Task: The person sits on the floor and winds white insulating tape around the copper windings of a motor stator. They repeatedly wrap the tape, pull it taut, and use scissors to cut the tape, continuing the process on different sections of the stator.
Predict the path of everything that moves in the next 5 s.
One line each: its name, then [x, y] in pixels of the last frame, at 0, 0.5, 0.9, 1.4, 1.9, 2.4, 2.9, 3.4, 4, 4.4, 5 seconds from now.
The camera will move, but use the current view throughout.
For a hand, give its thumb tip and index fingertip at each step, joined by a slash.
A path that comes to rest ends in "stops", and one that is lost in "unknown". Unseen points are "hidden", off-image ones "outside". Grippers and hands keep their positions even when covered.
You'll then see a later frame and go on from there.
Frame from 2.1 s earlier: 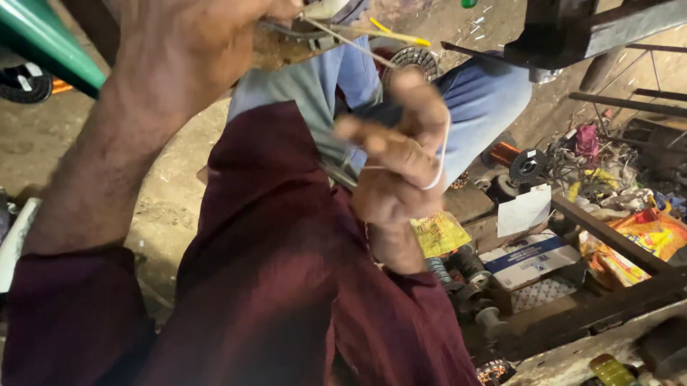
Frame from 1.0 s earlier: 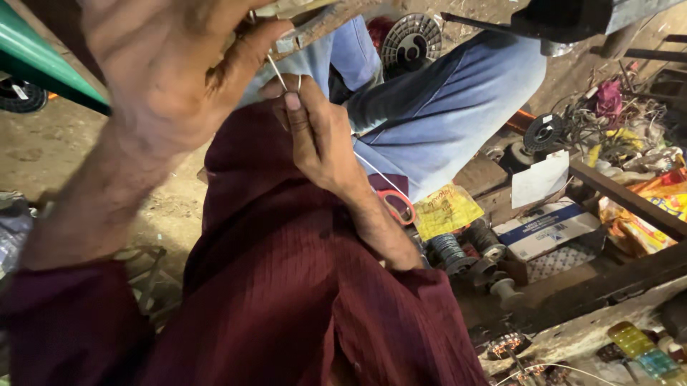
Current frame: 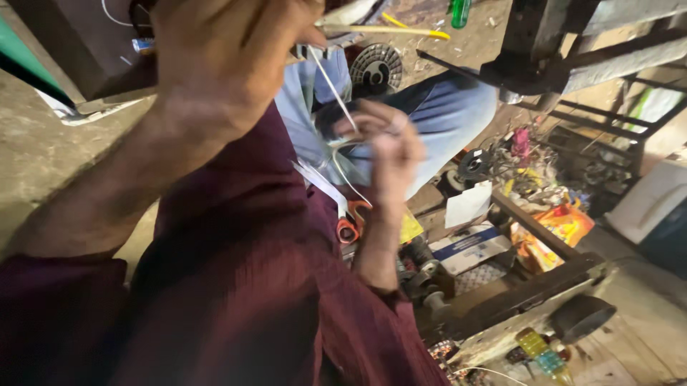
white binding cord: [338, 99] [325, 117] [311, 136] [311, 136] [311, 136] [311, 136] [311, 136] [288, 111] [372, 132] [361, 122] [351, 86]
bundle of sleeved yellow and white lead wires: [386, 30] [377, 38] [371, 43] [368, 37] [369, 35] [379, 36] [377, 32] [391, 52] [380, 35] [402, 43] [405, 25]
right hand: [392, 130]/[372, 110] [371, 41]/outside [388, 71]/[402, 52] [397, 51]/[406, 45] [391, 48]/[404, 38] [387, 47]/[408, 39] [496, 151]/[531, 133] [278, 152]/[291, 129] [511, 252]/[513, 238] [493, 244]/[500, 242] [369, 91]/[375, 85]

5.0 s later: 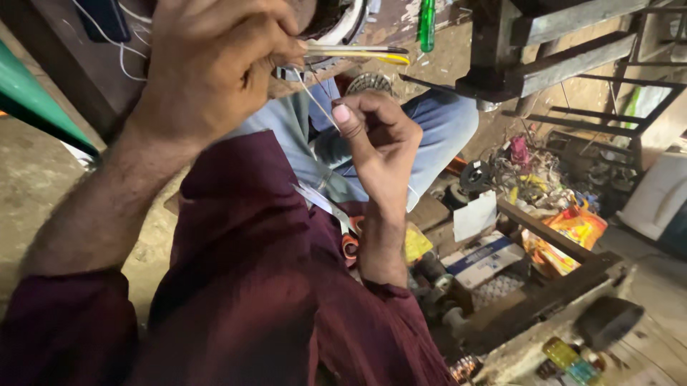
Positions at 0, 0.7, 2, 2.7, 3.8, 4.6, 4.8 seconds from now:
white binding cord: [320, 107] [316, 118] [302, 178] [309, 132] [321, 151] [401, 125] [376, 143]
bundle of sleeved yellow and white lead wires: [354, 53] [351, 52] hidden [342, 67] [319, 78] [350, 67] [360, 66]
left hand: [281, 58]/[278, 58] [292, 61]/[298, 61] unknown
right hand: [337, 109]/[343, 104] [348, 112]/[375, 73] [286, 188]/[268, 169] [293, 132]/[279, 132] [300, 151]/[289, 156] [500, 220]/[504, 210] [479, 227]/[479, 221]

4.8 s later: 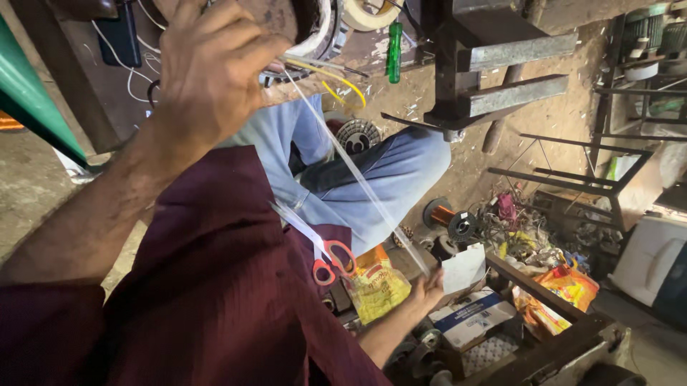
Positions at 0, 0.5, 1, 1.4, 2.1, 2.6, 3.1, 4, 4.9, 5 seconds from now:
white binding cord: [360, 177] [323, 149] [293, 96] [309, 129] [247, 63] [353, 198] [287, 49] [274, 106] [341, 122] [352, 94]
bundle of sleeved yellow and white lead wires: [324, 70] [320, 68] [310, 60] [305, 53] [303, 53] [301, 70] [321, 27] [317, 63] [304, 80] [311, 66]
left hand: [282, 84]/[278, 46] [284, 70]/[267, 52] [251, 47]/[267, 30] [254, 46]/[263, 7] [256, 34]/outside [254, 43]/[254, 55] [250, 46]/[259, 52] [267, 61]/[260, 65] [266, 80]/[256, 71] [272, 83]/[253, 66]
right hand: [459, 264]/[459, 259] [371, 192]/[376, 187] [307, 124]/[309, 118] [298, 90]/[304, 83] [282, 23]/outside [406, 271]/[411, 280] [307, 65]/[320, 72] [278, 125]/[265, 106] [326, 120]/[319, 114] [338, 109]/[330, 96]

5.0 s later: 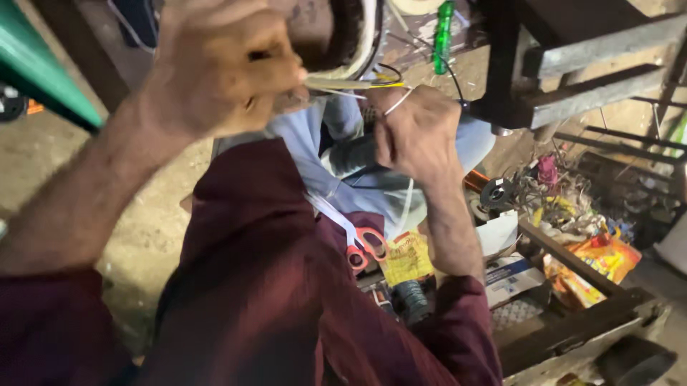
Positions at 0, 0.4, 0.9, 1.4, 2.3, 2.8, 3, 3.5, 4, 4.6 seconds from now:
white binding cord: [395, 105] [425, 97] [404, 157] [355, 152] [317, 132] [307, 129] [305, 80] [384, 162] [328, 81] [319, 140]
bundle of sleeved yellow and white lead wires: [352, 84] [380, 67] [365, 68] [362, 56] [345, 67] [356, 64] [359, 68] [361, 66] [343, 66] [349, 82]
left hand: [308, 103]/[286, 86] [310, 79]/[311, 87] [283, 76]/[306, 89] [281, 69]/[308, 78] [279, 74]/[293, 74] [294, 77]/[305, 74] [291, 70]/[303, 74] [309, 70]/[314, 74] [304, 90]/[299, 63] [319, 86]/[300, 85]
right hand: [378, 119]/[370, 108] [366, 84]/[386, 75] [485, 228]/[483, 221] [474, 242]/[481, 244] [332, 105]/[346, 99] [343, 95]/[358, 68] [351, 116]/[380, 91] [440, 223]/[444, 225] [303, 161]/[285, 143] [312, 151]/[300, 152]

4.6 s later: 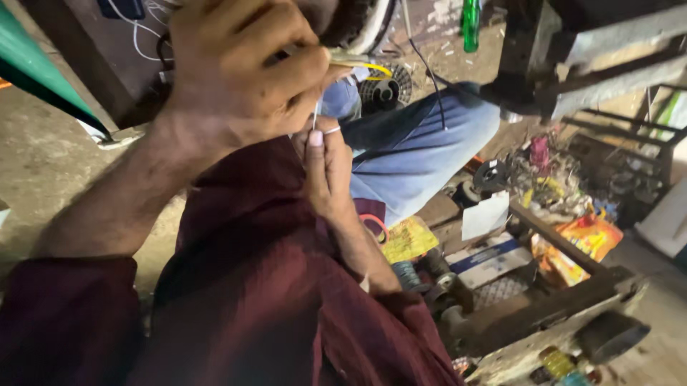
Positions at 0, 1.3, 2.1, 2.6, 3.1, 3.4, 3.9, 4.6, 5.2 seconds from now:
white binding cord: [322, 127] [392, 126] [343, 76] [316, 76] [323, 74] [324, 77] [334, 112] [379, 137] [353, 100]
bundle of sleeved yellow and white lead wires: [360, 64] [357, 60] [350, 51] [344, 51] [346, 53] [349, 52] [354, 58] [344, 59] [366, 49]
left hand: [326, 69]/[305, 68] [293, 59]/[304, 47] [288, 48]/[301, 47] [289, 46]/[296, 26] [292, 48]/[292, 50] [293, 46]/[289, 56] [286, 57]/[310, 55] [290, 48]/[308, 52] [324, 61]/[329, 46]
right hand: [315, 138]/[302, 139] [499, 244]/[501, 230] [365, 100]/[369, 95] [359, 70]/[366, 62] [362, 91]/[370, 89] [355, 79]/[365, 74] [347, 108]/[345, 88] [498, 265]/[487, 254] [383, 162]/[383, 144]

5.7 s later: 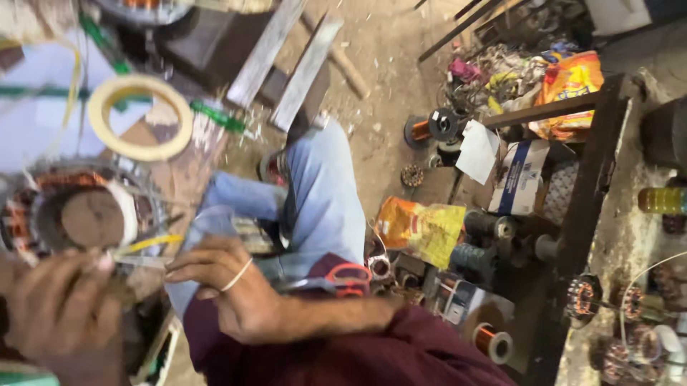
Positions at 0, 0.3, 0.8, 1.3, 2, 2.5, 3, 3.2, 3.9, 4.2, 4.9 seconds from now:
white binding cord: [236, 276] [170, 269] [169, 268] [208, 263] [224, 211] [131, 235] [101, 229] [122, 252] [256, 202] [258, 210] [127, 249]
bundle of sleeved yellow and white lead wires: [145, 244] [147, 248] [149, 239] [129, 252] [113, 210] [90, 222] [76, 235] [56, 250] [61, 251] [66, 246] [83, 235]
left hand: [96, 280]/[99, 267] [118, 276]/[104, 272] [98, 271]/[95, 276] [89, 292]/[95, 287] [67, 247]/[76, 247] [62, 253]/[42, 246] [65, 246]/[17, 235] [51, 252]/outside [47, 244]/outside [53, 248]/outside [42, 256]/outside
right hand: [199, 286]/[174, 274] [187, 274]/[173, 271] [206, 274]/[202, 281] [308, 257]/[299, 246] [298, 223]/[298, 209] [170, 248]/[170, 238] [120, 242]/[125, 230] [138, 258]/[121, 245] [358, 224]/[360, 229] [345, 210]/[346, 207] [164, 263]/[144, 251]

